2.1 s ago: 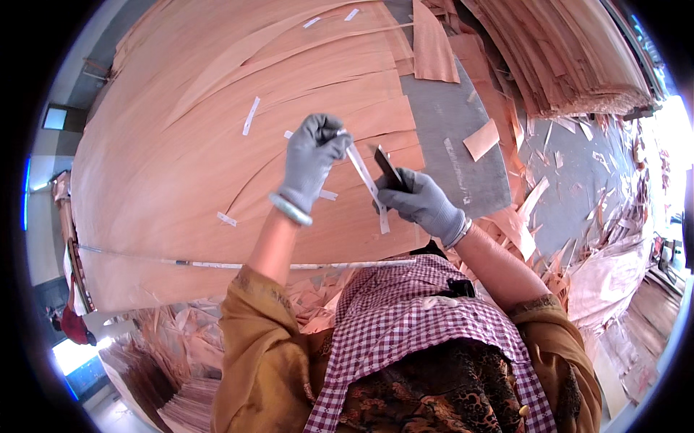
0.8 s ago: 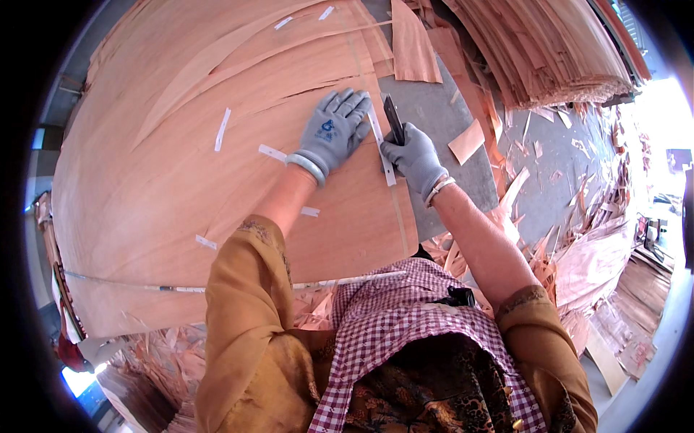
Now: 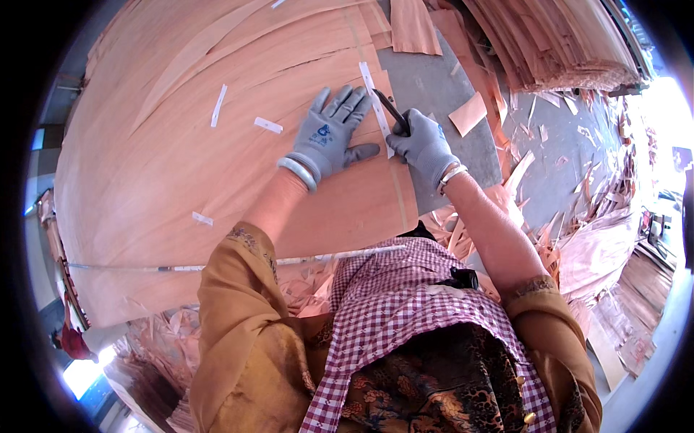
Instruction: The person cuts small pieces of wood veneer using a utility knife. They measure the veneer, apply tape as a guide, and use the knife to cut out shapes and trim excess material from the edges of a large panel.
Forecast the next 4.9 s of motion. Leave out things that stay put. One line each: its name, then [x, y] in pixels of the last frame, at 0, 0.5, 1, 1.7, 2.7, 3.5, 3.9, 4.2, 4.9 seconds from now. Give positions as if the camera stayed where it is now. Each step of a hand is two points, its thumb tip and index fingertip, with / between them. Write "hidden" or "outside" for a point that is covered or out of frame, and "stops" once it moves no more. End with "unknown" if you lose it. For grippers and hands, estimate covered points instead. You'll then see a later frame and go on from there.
black utility knife: [391, 111] [389, 120] [471, 104] [510, 105] outside outside outside outside outside
left hand: [370, 142]/[366, 94] [371, 155]/[377, 124] [388, 137]/[379, 106] [366, 110]/[335, 84] [474, 75]/[469, 62] outside outside outside [392, 17]/[387, 24]
right hand: [388, 138]/[401, 135] [391, 146]/[405, 138] [471, 125]/[466, 95] [518, 115]/[518, 115] outside outside outside outside outside

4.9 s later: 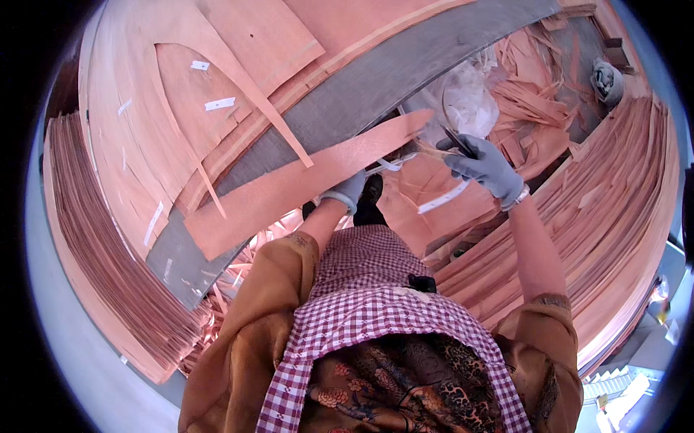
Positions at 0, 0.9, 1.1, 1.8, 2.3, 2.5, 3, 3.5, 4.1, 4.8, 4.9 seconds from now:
black utility knife: [458, 143] [444, 142] [429, 161] [151, 240] [137, 171] [153, 161] [166, 191] [140, 218] [178, 182] [196, 162] [204, 158]
long white tape strip: [442, 198] [262, 315] [240, 306] [155, 257] [175, 207] [191, 199] [197, 229] [181, 237] [209, 237] [223, 222] [230, 222]
long white measuring stick: [99, 209] [99, 209] [99, 209] [99, 209] [99, 209] [99, 209] [99, 209] [99, 209] [92, 206] [81, 169] [81, 169]
large taped veneer sheet: [136, 87] [136, 87] [136, 87] [136, 87] [136, 87] [136, 87] [136, 87] [136, 87] [136, 87] [148, 91] [160, 77]
left hand: [360, 164]/[354, 159] [250, 367]/[247, 370] [259, 321]/[261, 318] [148, 264]/[152, 263] [144, 242]/[132, 231] [154, 219]/[140, 203] [179, 204]/[159, 183] [153, 250]/[138, 240] [141, 257]/[132, 257] [153, 254]/[163, 255] [154, 249]/[163, 244]
right hand: [444, 162]/[439, 153] [452, 143]/[444, 130] [426, 174]/[415, 162] [158, 256]/[163, 250] [144, 185]/[149, 180] [161, 176]/[166, 171] [171, 208]/[180, 203] [148, 226]/[153, 222] [178, 203]/[188, 199] [191, 180]/[201, 175] [194, 176]/[205, 172]

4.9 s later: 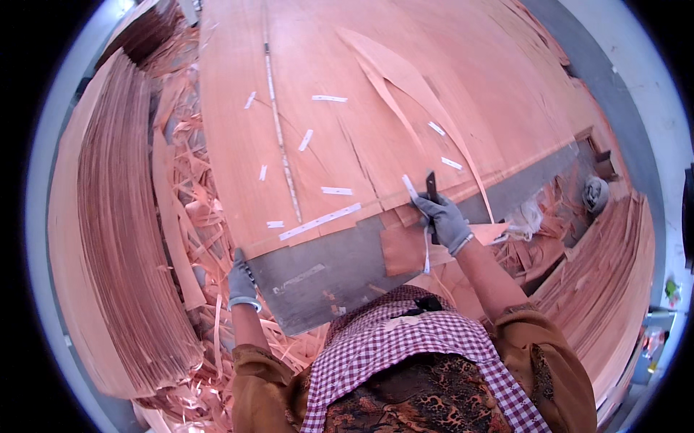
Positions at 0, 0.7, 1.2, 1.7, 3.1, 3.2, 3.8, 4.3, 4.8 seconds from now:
black utility knife: [432, 191] [416, 219] [422, 250] [462, 154] [452, 309] [449, 310] [432, 313] [442, 319] [427, 329]
long white tape strip: [426, 244] [414, 240] [406, 260] [415, 267] stops
forked veneer piece: [393, 67] [393, 67] [393, 67] [391, 70] [378, 167] [380, 166] [360, 148] [366, 171] [376, 200]
large taped veneer sheet: [331, 103] [319, 111] [328, 90] stops
left hand: [234, 254]/[246, 254] [213, 255]/[216, 249] [382, 279]/[378, 257] [401, 286]/[400, 260] [349, 140]/[342, 146] [343, 129]/[340, 137] [356, 126]/[345, 132] [344, 169]/[336, 150] [362, 195]/[373, 174]
right hand: [416, 199]/[412, 201] [413, 234]/[408, 237] [417, 267]/[417, 265] [458, 167]/[464, 156] [454, 322]/[447, 294] [448, 322]/[443, 294] [433, 321]/[435, 295] [445, 332]/[452, 316] [432, 340]/[436, 327]

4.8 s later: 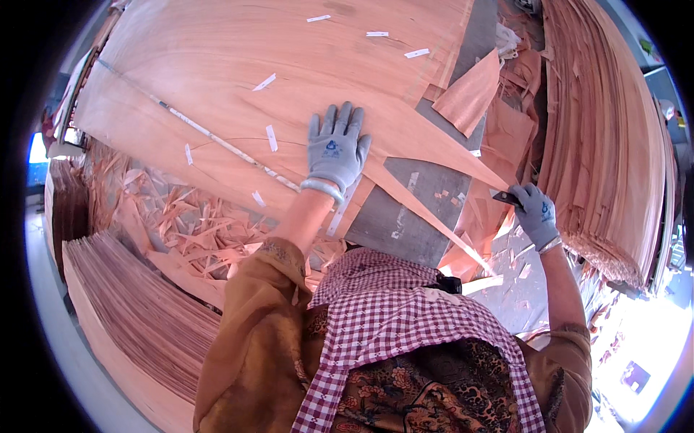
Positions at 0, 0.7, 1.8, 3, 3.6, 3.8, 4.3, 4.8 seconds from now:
black utility knife: [507, 199] [417, 129] [494, 176] [299, 108] [421, 166] [438, 135] [299, 98] [419, 120]
forked veneer piece: [385, 128] [345, 135] stops
left hand: [364, 135]/[357, 110] [389, 133]/[393, 110] [388, 133]/[395, 112] [277, 110]/[270, 102] [314, 109]/[272, 100] [313, 110]/[268, 98] stops
right hand: [518, 205]/[513, 191] [411, 141]/[420, 143] [490, 191]/[495, 179] [318, 119]/[326, 114] [436, 181]/[439, 168] [442, 150]/[445, 145] [316, 103]/[324, 100] [430, 131]/[441, 127]

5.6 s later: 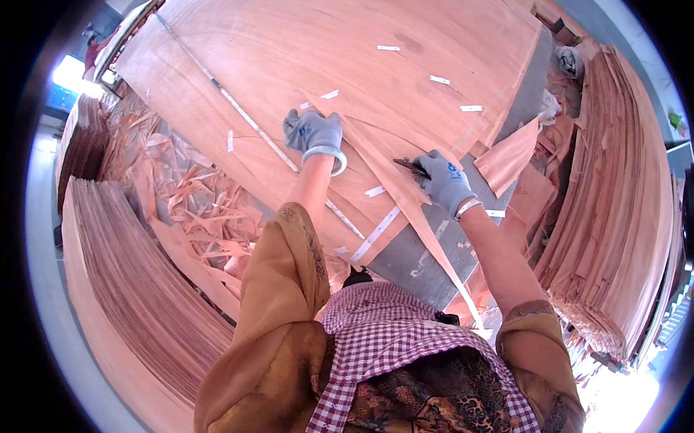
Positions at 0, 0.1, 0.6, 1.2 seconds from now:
black utility knife: [412, 167] [410, 169] [474, 172] [506, 209]
long white tape strip: [494, 213] [494, 213] [494, 213] [475, 214]
forked veneer piece: [380, 157] [372, 158] [234, 284] hidden
left hand: [335, 112]/[309, 117] [315, 104]/[307, 112] [153, 262]/[145, 262] [390, 237]/[393, 222]
right hand: [422, 177]/[417, 167] [421, 178]/[415, 168] [472, 188]/[465, 176] [499, 215]/[491, 215]

